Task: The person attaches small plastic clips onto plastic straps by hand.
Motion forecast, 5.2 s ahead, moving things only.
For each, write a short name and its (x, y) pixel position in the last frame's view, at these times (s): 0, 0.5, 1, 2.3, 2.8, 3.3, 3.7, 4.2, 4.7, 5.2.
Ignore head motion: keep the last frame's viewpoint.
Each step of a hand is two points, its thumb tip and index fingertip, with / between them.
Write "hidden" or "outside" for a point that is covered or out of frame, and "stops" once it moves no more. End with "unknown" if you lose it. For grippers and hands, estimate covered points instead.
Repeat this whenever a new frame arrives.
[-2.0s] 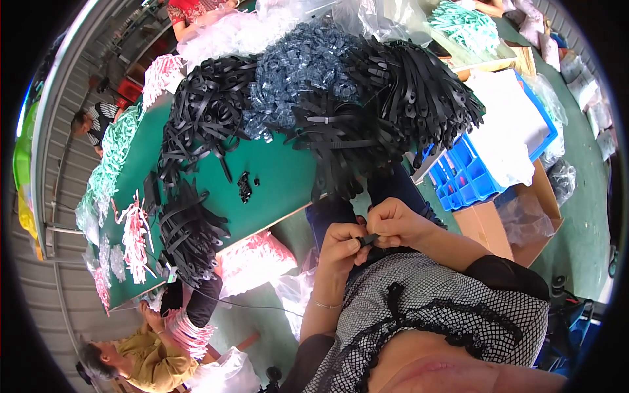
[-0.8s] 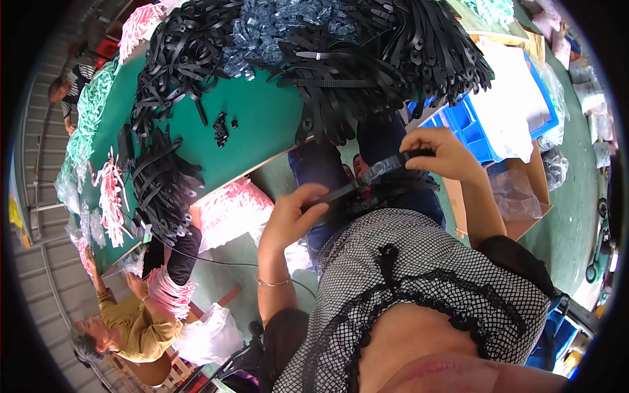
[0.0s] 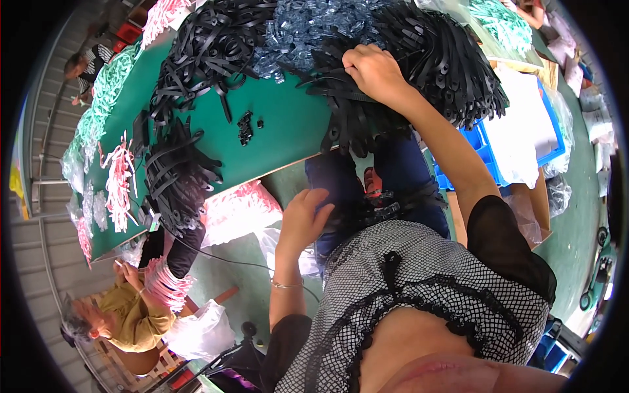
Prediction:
black plastic strap: hidden (330, 60) (334, 85) (382, 149) (385, 153) (386, 155) (397, 162) (383, 159) (382, 162) (383, 165)
translucent blue-grey plastic clip: hidden hidden (268, 68) (360, 162) (368, 167) (372, 171) (373, 173) (365, 177) (366, 182) (367, 183)
left hand: (330, 206)/(324, 194) (277, 91)/(273, 89) (287, 75)/(274, 74) (346, 156)/(366, 166) (354, 162)/(371, 166) (360, 164)/(375, 167) (363, 171)/(365, 170) (358, 170)/(363, 170) (360, 178)/(361, 181) (358, 184)/(358, 185)
right hand: (353, 70)/(352, 63) (336, 71)/(337, 56) (336, 89)/(331, 77) (379, 158)/(377, 163) (380, 162)/(374, 163) (381, 166)/(378, 165) (392, 172)/(390, 165) (372, 185)/(371, 171) (372, 190)/(370, 173) (373, 192)/(370, 175)

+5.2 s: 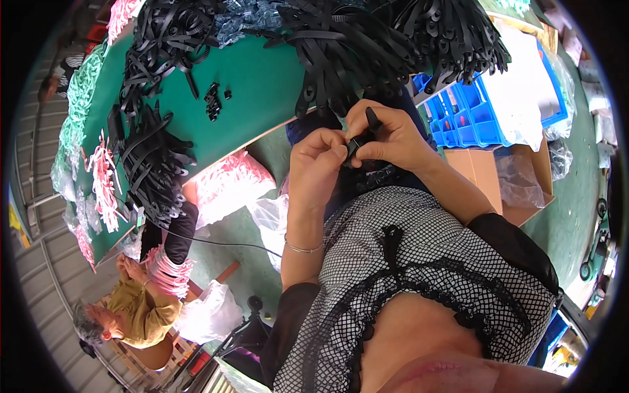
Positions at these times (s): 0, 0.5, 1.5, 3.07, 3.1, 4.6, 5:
black plastic strap: (370, 126) (374, 141) (375, 155) (349, 153) (347, 149) (362, 156) (367, 149)
translucent blue-grey plastic clip: (352, 148) (353, 151) (359, 159) (366, 137) (363, 133) (350, 156) (355, 145)
left hand: (342, 149)/(341, 151) (343, 149)/(344, 145) (348, 158)/(362, 163) (368, 146)/(353, 130) (367, 144)/(354, 132) (347, 166)/(352, 174) (353, 153)/(357, 156)
right hand: (360, 159)/(356, 138) (361, 162)/(355, 138) (380, 143)/(391, 160) (354, 147)/(348, 131) (355, 147)/(349, 133) (363, 147)/(363, 157) (367, 137)/(366, 146)

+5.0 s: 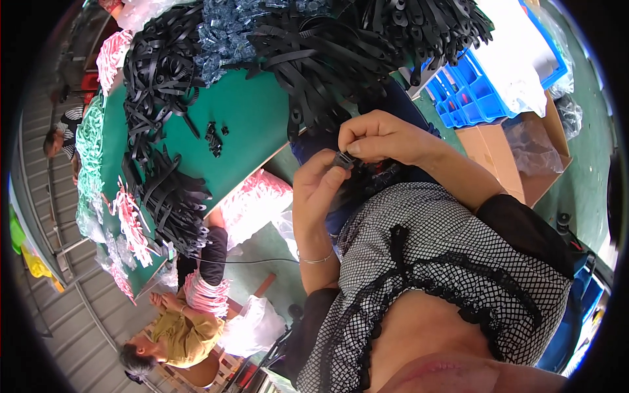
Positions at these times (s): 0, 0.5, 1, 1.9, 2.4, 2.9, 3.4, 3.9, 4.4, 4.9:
black plastic strap: (356, 162) (341, 142) (333, 149) (343, 146) (348, 143) (347, 143) (344, 146) (345, 145) (341, 152) (344, 171)
translucent blue-grey plastic clip: (344, 161) (334, 149) (326, 149) (333, 152) (334, 152) (333, 151) (336, 152) (337, 151) (335, 152) (340, 174)
left hand: (342, 170)/(350, 169) (336, 156)/(339, 152) (328, 155)/(328, 142) (322, 153)/(323, 154) (326, 155)/(324, 151) (320, 151)/(325, 148) (325, 157)/(328, 156) (328, 155)/(327, 155) (341, 159)/(324, 149) (336, 178)/(349, 180)
right hand: (352, 152)/(354, 160) (346, 142)/(341, 136) (341, 145)/(346, 146) (343, 159)/(334, 144) (344, 161)/(333, 143) (345, 158)/(335, 140) (347, 156)/(335, 141) (345, 161)/(334, 143) (345, 152)/(354, 149) (352, 168)/(370, 179)

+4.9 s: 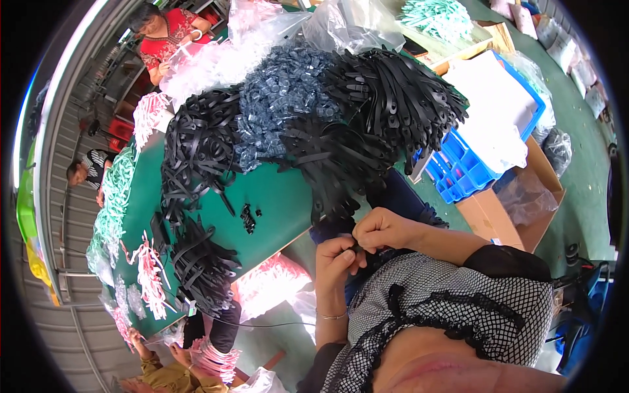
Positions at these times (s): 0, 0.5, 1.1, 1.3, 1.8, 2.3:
black plastic strap: (356, 246) (355, 246) (360, 227) (360, 229) (379, 237) (379, 258)
translucent blue-grey plastic clip: (353, 249) (352, 248) (352, 233) (353, 234) (374, 240) (384, 255)
left hand: (350, 251)/(360, 254) (341, 246)/(355, 253) (348, 234)/(355, 237) (346, 236)/(355, 240) (345, 269)/(345, 260) (343, 282)/(337, 276)
right hand: (362, 243)/(375, 251) (362, 241)/(374, 248) (360, 239)/(351, 227) (361, 239)/(353, 226) (394, 232)/(389, 221) (373, 217)/(373, 212)

